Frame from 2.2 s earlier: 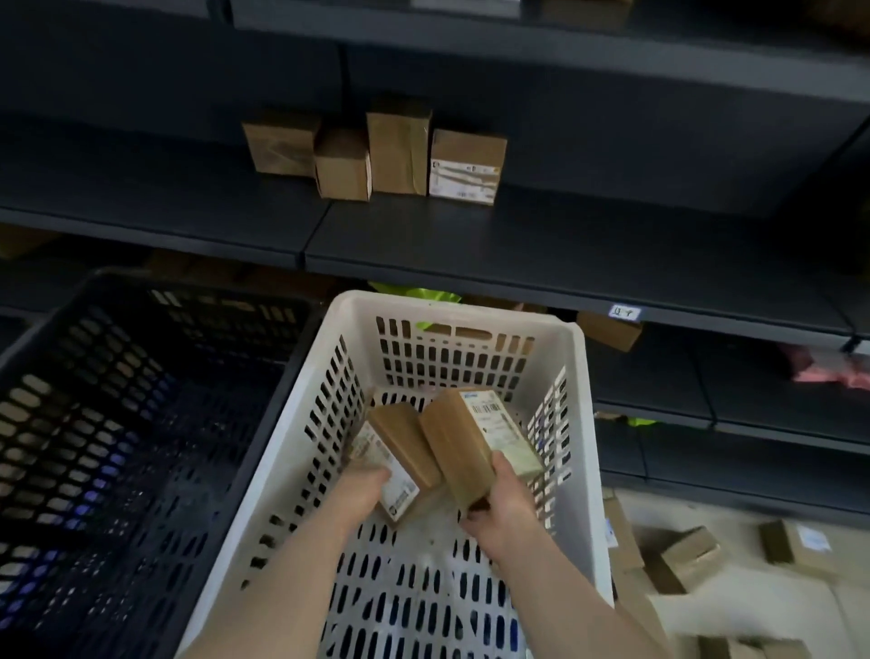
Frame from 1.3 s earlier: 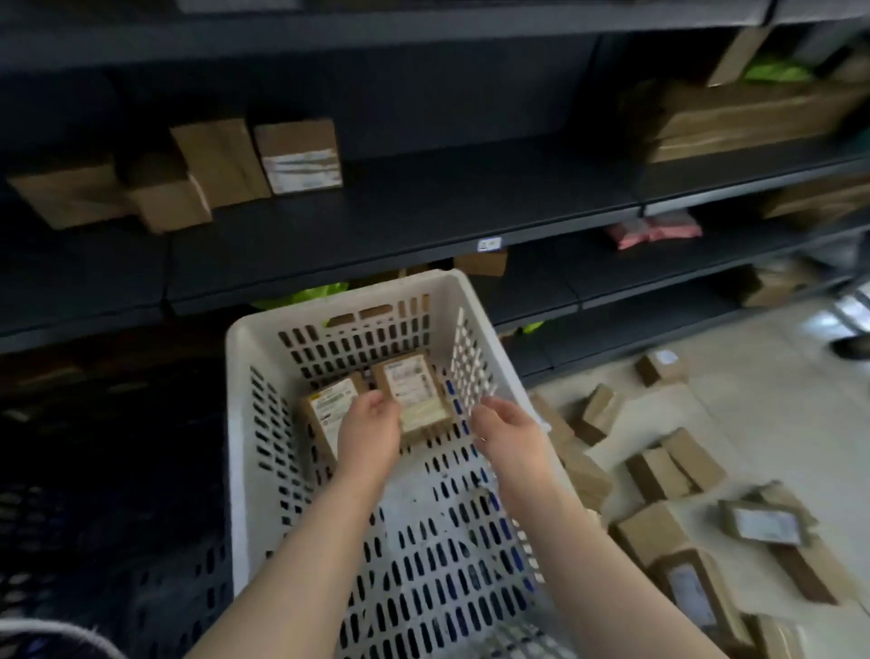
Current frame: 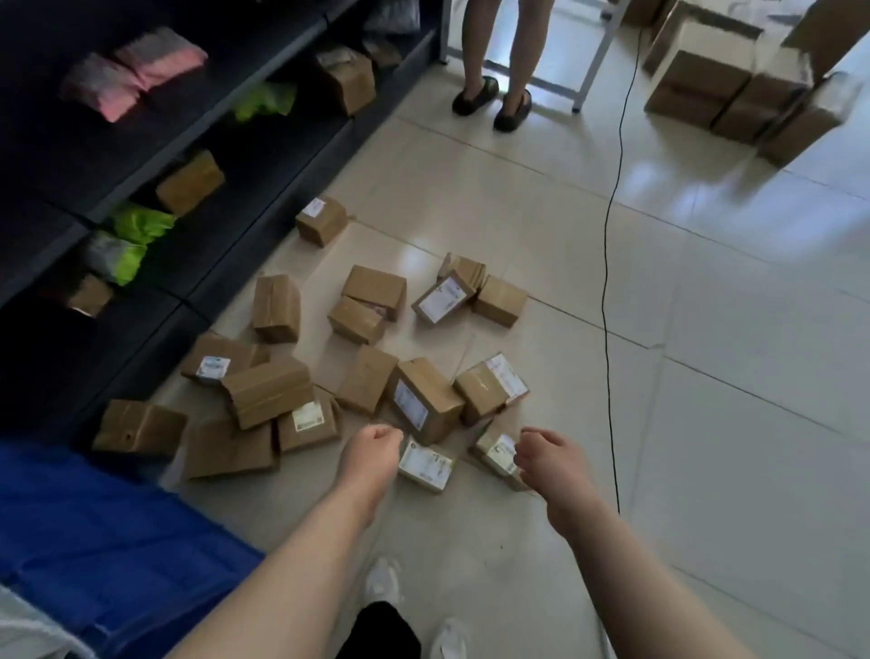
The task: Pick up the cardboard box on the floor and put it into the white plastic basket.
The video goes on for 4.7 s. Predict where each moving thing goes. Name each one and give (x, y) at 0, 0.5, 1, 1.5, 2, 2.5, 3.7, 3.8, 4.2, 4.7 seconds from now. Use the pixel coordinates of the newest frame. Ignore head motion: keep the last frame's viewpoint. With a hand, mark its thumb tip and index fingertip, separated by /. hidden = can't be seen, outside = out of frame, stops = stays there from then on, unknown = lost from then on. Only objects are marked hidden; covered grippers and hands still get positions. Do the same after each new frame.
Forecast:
taped cardboard box with small labels and a hole: (500, 452) (500, 452) (511, 454) (469, 476) (442, 490) (433, 479) (428, 474) (427, 476) (415, 466) (92, 400)
flat box with large white and yellow label: (426, 466) (426, 466) (426, 466) (426, 466) (426, 466) (426, 466) (441, 449) (439, 449) (417, 429) (275, 509)
left hand: (395, 431)/(404, 435) (472, 434)/(476, 434) (485, 440)/(479, 433) (427, 442)/(434, 461) (398, 466)/(407, 480) (386, 437)/(393, 464) (402, 436)/(416, 450) (399, 438)/(414, 453) (370, 425)/(396, 438) outside/(31, 345)
right hand: (520, 441)/(511, 433) (541, 456)/(536, 451) (534, 467)/(530, 466) (522, 462)/(505, 470) (488, 484)/(471, 496) (478, 469)/(467, 488) (461, 452)/(443, 460) (460, 453)/(442, 462) (453, 427)/(430, 445) (199, 234)/(203, 303)

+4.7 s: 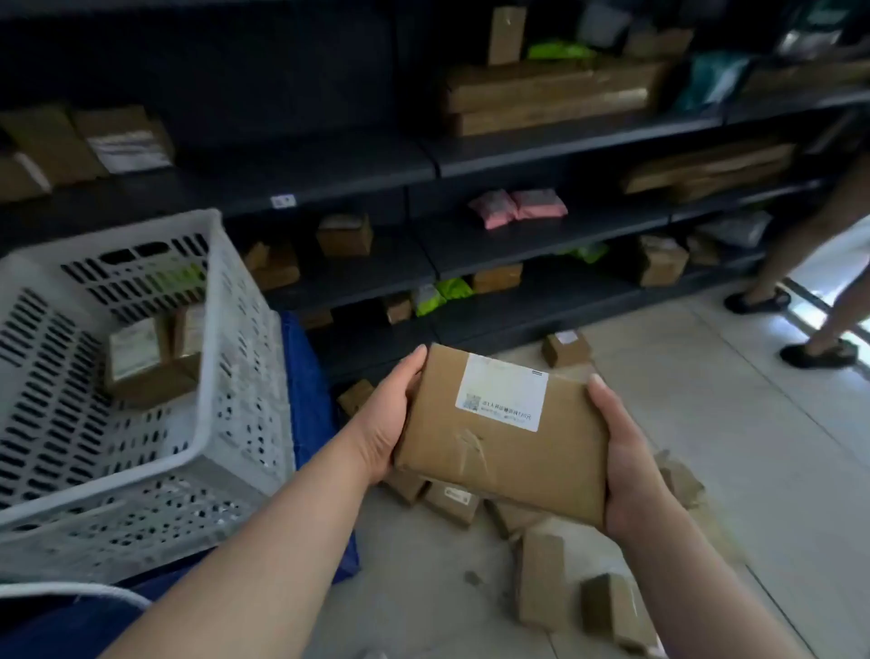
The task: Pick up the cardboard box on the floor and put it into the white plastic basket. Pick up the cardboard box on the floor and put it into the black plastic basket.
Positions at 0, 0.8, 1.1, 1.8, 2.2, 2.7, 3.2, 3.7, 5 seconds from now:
taped cardboard box with small labels and a hole: (504, 433) (86, 364) (114, 398) (123, 396) stops
flat box with large white and yellow label: (421, 540) (102, 434) (101, 465) stops
larger cardboard box with label and center seam: (541, 579) (541, 579) (541, 579) (541, 579) (541, 579) (541, 579) (545, 576) (568, 508) (556, 532)
cardboard box marked 2617: (514, 518) (514, 518) (514, 518) (514, 518) (514, 518) (514, 518) (514, 518) (514, 518) (506, 474)
left hand: (427, 347)/(471, 378) outside outside/(14, 343) (315, 291)/(329, 301) (527, 424)/(538, 435) (536, 494)/(540, 502) (553, 526)/(551, 520) (550, 469)/(548, 478) (492, 475)/(494, 473)
right hand: (584, 379)/(547, 406) (63, 268)/(73, 308) (100, 296)/(103, 300) (427, 323)/(410, 318) (656, 466)/(637, 459) (616, 549)/(607, 542) (564, 561)/(562, 587) (598, 518)/(594, 519) (533, 471)/(538, 465)

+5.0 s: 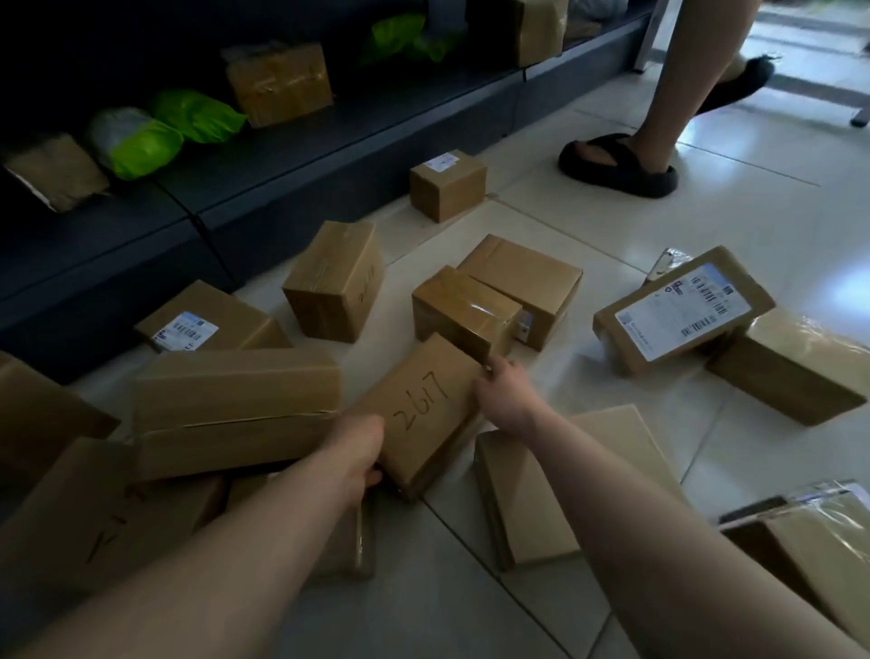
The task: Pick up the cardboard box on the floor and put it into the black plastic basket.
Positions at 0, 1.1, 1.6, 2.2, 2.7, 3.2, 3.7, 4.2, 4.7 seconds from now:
larger cardboard box with label and center seam: (571, 482) (578, 533) (519, 434) (536, 477) hidden hidden hidden hidden hidden
cardboard box marked 2617: (419, 410) (591, 444) (525, 349) (460, 149) hidden hidden hidden hidden hidden
left hand: (381, 424)/(386, 417) (537, 438)/(531, 455) (459, 355)/(478, 358) (273, 127)/(347, 208) unknown
right hand: (472, 374)/(476, 361) (642, 399)/(625, 416) (592, 362)/(570, 374) (654, 116)/(575, 240) unknown

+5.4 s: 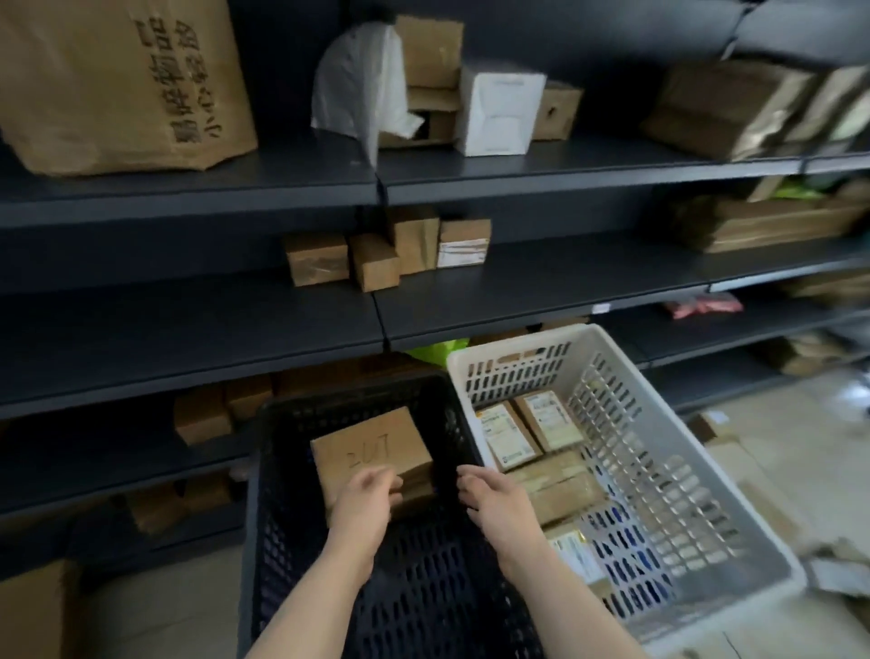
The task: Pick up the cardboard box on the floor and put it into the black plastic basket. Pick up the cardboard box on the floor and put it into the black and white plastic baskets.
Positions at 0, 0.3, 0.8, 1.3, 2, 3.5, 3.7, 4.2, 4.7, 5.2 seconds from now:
small box with blue and white label: outside outside outside outside outside outside outside outside outside (847, 651)
left hand: (388, 468)/(399, 469) (539, 472)/(553, 489) outside outside outside (829, 627)/(812, 614) outside/(865, 646) outside outside (860, 621)/(788, 594)
right hand: (467, 478)/(453, 472) (606, 506)/(588, 498) outside outside outside outside outside outside outside outside

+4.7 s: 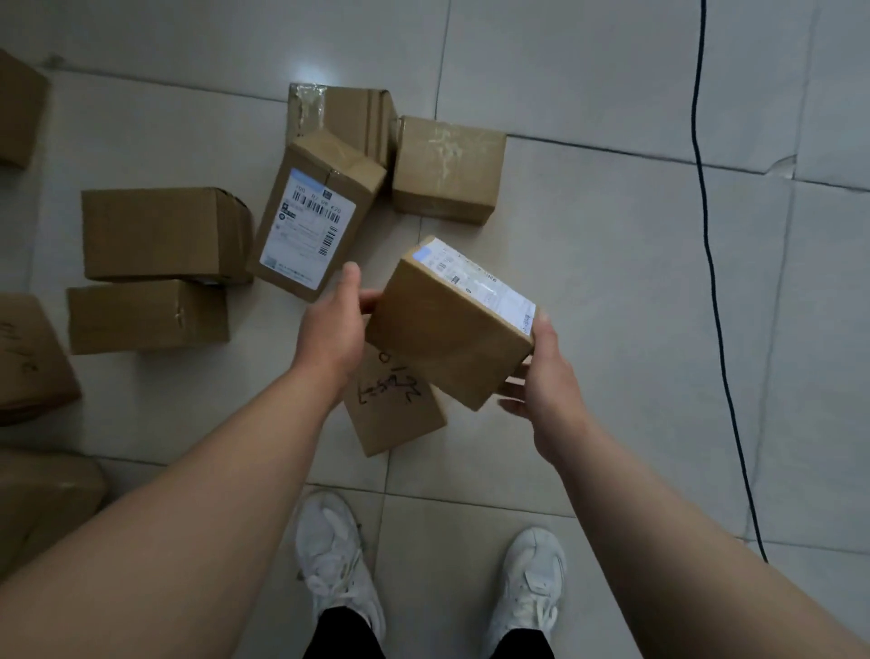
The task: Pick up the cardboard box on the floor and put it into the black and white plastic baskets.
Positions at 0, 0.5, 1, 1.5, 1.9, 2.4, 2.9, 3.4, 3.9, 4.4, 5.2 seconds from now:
taped cardboard box marked 2618: (394, 401) (394, 401) (348, 445) hidden hidden hidden hidden hidden hidden hidden hidden
small box with blue and white label: (453, 322) (392, 374) (354, 349) hidden hidden hidden hidden hidden hidden hidden hidden
left hand: (345, 264)/(389, 295) (342, 347)/(291, 362) (323, 368)/(336, 367) unknown
right hand: (541, 312)/(500, 326) (431, 356)/(417, 370) (380, 370)/(371, 379) unknown

